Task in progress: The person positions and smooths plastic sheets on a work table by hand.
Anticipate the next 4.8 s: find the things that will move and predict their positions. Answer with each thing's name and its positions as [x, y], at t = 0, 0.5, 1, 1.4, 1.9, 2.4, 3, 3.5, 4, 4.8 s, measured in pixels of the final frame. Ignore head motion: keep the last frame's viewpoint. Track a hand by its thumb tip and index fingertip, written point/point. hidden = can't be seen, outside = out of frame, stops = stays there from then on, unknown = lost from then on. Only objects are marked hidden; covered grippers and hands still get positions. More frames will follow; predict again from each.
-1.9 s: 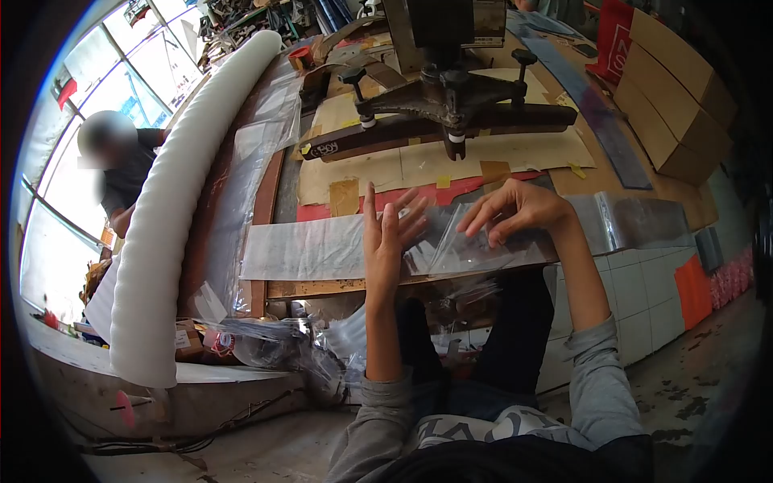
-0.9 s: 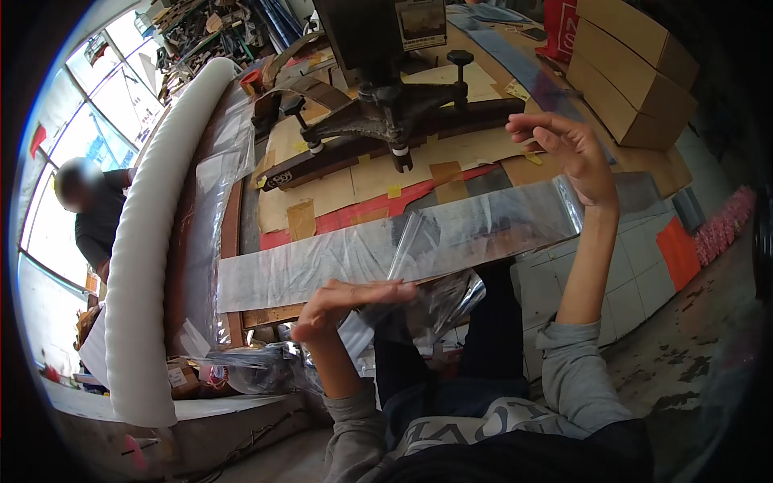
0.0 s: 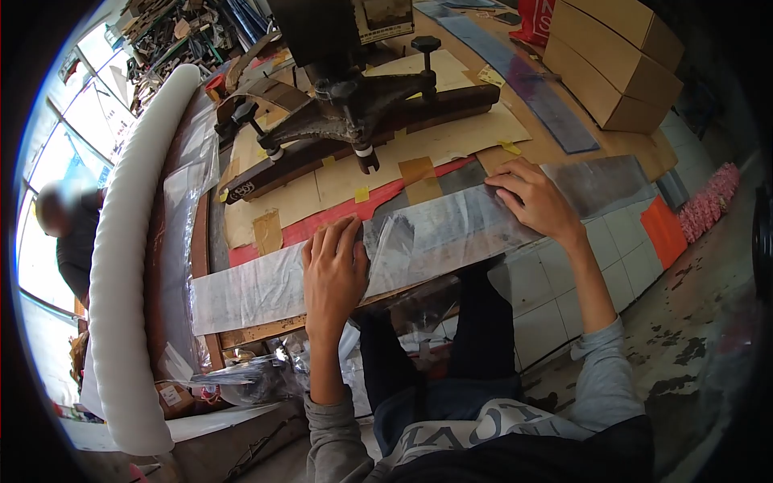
clear plastic sheet: [435, 238] [435, 238] [435, 238] [489, 220] [481, 234] [392, 284] [427, 262] [432, 284] [449, 306] [421, 272]
left hand: [358, 246]/[357, 220] [359, 242]/[356, 223] [356, 242]/[355, 219] [357, 243]/[354, 221] [357, 248]/[347, 213] [364, 329]/[369, 320] [396, 256]/[349, 203] [414, 286]/[395, 252] [435, 329]/[418, 295] [384, 263]/[374, 246]
right hand: [502, 193]/[495, 184] [495, 188]/[513, 182] [566, 164]/[590, 168] [624, 157]/[637, 163] [546, 239]/[554, 239] [374, 153]/[347, 159] [436, 220]/[424, 205] [443, 228]/[432, 214] [464, 249]/[451, 230] [424, 196]/[417, 184]

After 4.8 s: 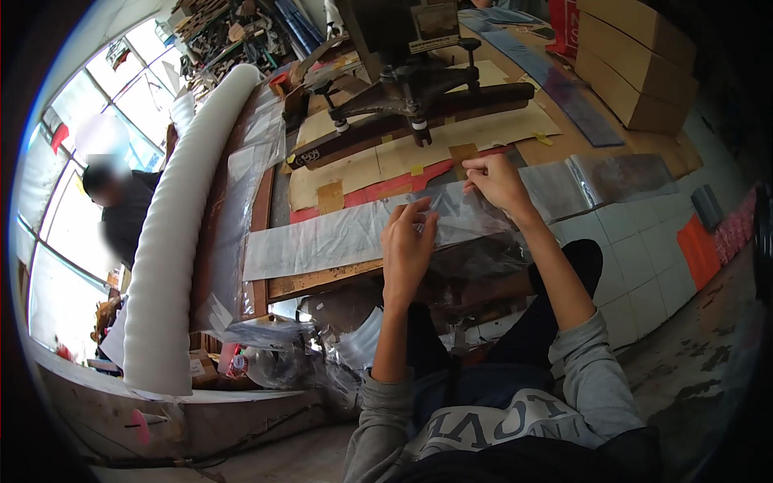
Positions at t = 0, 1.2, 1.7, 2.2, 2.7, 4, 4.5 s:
left hand: [434, 216]/[426, 203] [421, 206]/[417, 195] [423, 206]/[419, 196] [422, 205]/[419, 196] [420, 203]/[417, 196] [426, 196]/[417, 189] [425, 197]/[418, 190]

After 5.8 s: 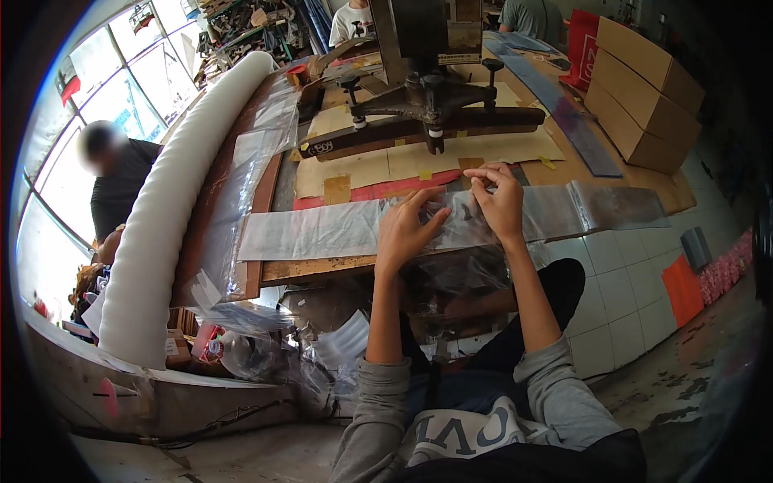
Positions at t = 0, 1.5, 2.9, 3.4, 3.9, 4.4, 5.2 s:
left hand: [446, 212]/[439, 190] [444, 215]/[446, 213] [434, 203]/[426, 195] [432, 202]/[424, 187] stops

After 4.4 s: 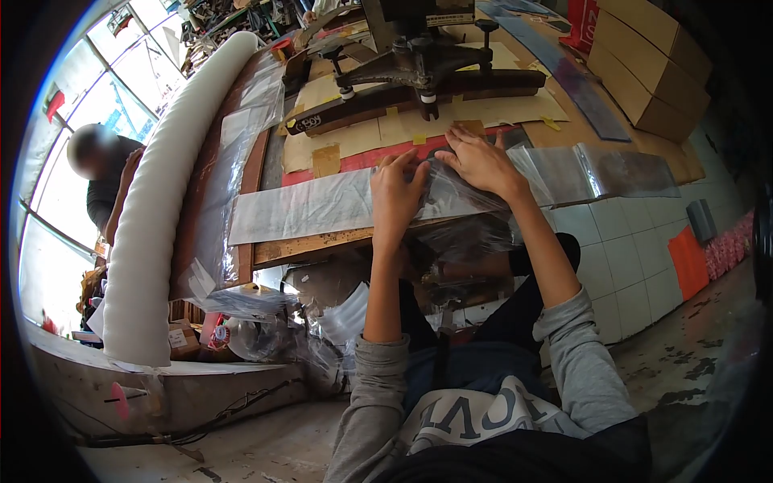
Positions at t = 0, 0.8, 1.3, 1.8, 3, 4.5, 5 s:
left hand: [425, 165]/[414, 150] [428, 166]/[416, 150] [427, 167]/[416, 150] [428, 167]/[417, 151] [428, 168]/[416, 150] [423, 168]/[419, 149] [415, 163]/[405, 135]

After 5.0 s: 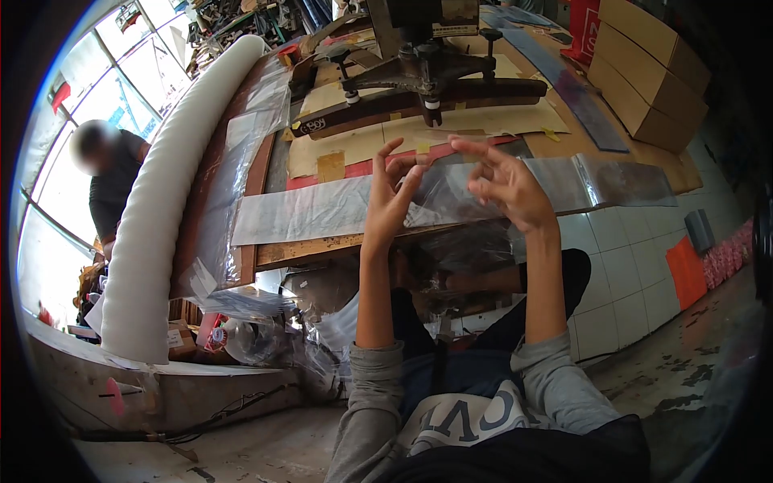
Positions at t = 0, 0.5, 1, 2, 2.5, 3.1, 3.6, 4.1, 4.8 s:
clear plastic sheet: [449, 203] [466, 233] [477, 239] [485, 255] [485, 255] [485, 255] hidden hidden hidden
clear plastic sheet: hidden hidden hidden [413, 200] [417, 199] [441, 196] [489, 213] [470, 192] [466, 212]
left hand: [419, 169]/[410, 142] [446, 200]/[415, 151] [463, 203]/[439, 150] [266, 205]/[237, 205] [259, 209]/[245, 205] [408, 193]/[404, 181] [438, 184]/[448, 184] [446, 167]/[433, 147] [467, 227]/[463, 221]
right hand: [472, 189]/[456, 151] [503, 285]/[484, 252] [512, 281]/[498, 251] [491, 182]/[489, 165] [492, 192]/[490, 168] [468, 181]/[460, 141] [535, 177]/[532, 188] [470, 135]/[485, 128] [481, 162]/[489, 173]

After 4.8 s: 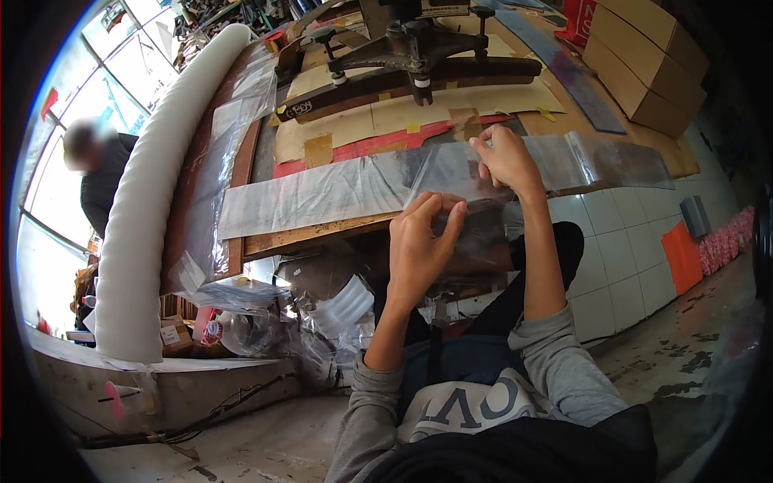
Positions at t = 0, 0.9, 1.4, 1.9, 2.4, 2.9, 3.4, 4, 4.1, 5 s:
clear plastic sheet: [459, 193] [457, 178] [454, 182] [457, 184] [457, 185] [458, 185] [452, 182] stops
left hand: [461, 208]/[456, 202] [422, 166]/[424, 155] [415, 167]/[418, 156] [424, 170]/[426, 161] [427, 169]/[428, 162] [426, 168]/[427, 161] [416, 156]/[425, 152] [411, 156]/[417, 155] [412, 154]/[418, 153] [414, 161]/[417, 155]
right hand: [474, 142]/[482, 153] [454, 116]/[461, 120] [460, 124]/[459, 126] [462, 128]/[459, 129] [463, 123]/[452, 113] [461, 126]/[451, 118] [462, 126]/[453, 122] stops

